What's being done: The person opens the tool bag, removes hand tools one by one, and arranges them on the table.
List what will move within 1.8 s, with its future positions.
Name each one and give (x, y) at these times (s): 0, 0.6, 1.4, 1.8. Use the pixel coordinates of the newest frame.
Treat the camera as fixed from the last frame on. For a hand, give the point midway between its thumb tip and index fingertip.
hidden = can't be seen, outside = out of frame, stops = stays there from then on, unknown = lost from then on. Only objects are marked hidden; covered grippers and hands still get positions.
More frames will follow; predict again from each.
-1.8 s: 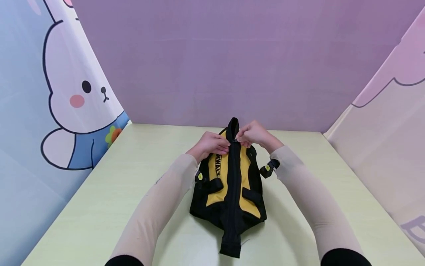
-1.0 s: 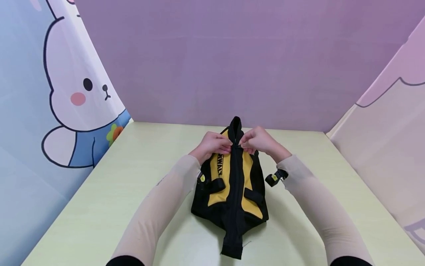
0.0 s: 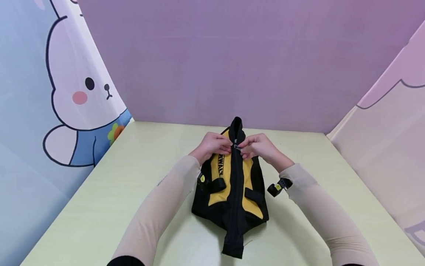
right hand: (239, 149) (239, 162) (238, 180) (240, 191)

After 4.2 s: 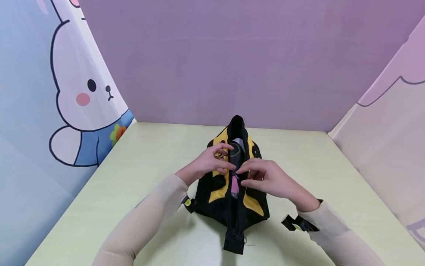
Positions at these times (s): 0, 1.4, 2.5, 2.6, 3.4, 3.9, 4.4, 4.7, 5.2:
left hand: (232, 158) (202, 166) (190, 168) (192, 167) (199, 151) (227, 118) (248, 111) (248, 127) (237, 138)
right hand: (239, 179) (262, 186) (274, 188) (273, 188) (269, 184) (269, 186) (266, 183) (265, 178) (270, 179)

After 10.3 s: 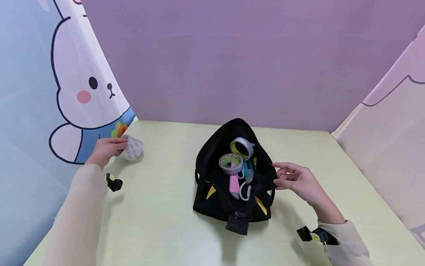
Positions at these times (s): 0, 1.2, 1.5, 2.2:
left hand: (125, 141) (134, 142) (139, 131) (174, 104)

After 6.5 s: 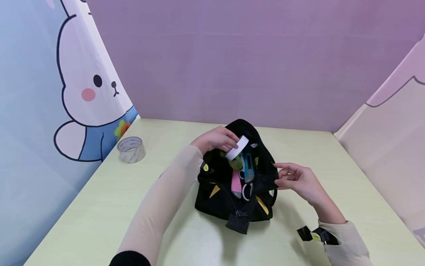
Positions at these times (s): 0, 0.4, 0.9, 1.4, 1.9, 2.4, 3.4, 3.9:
white tape roll: (236, 148) (237, 144) (234, 132) (219, 123) (191, 123) (171, 137) (157, 153) (156, 157)
left hand: (238, 145) (237, 141) (232, 129) (214, 120) (185, 121) (169, 133) (161, 150) (162, 154)

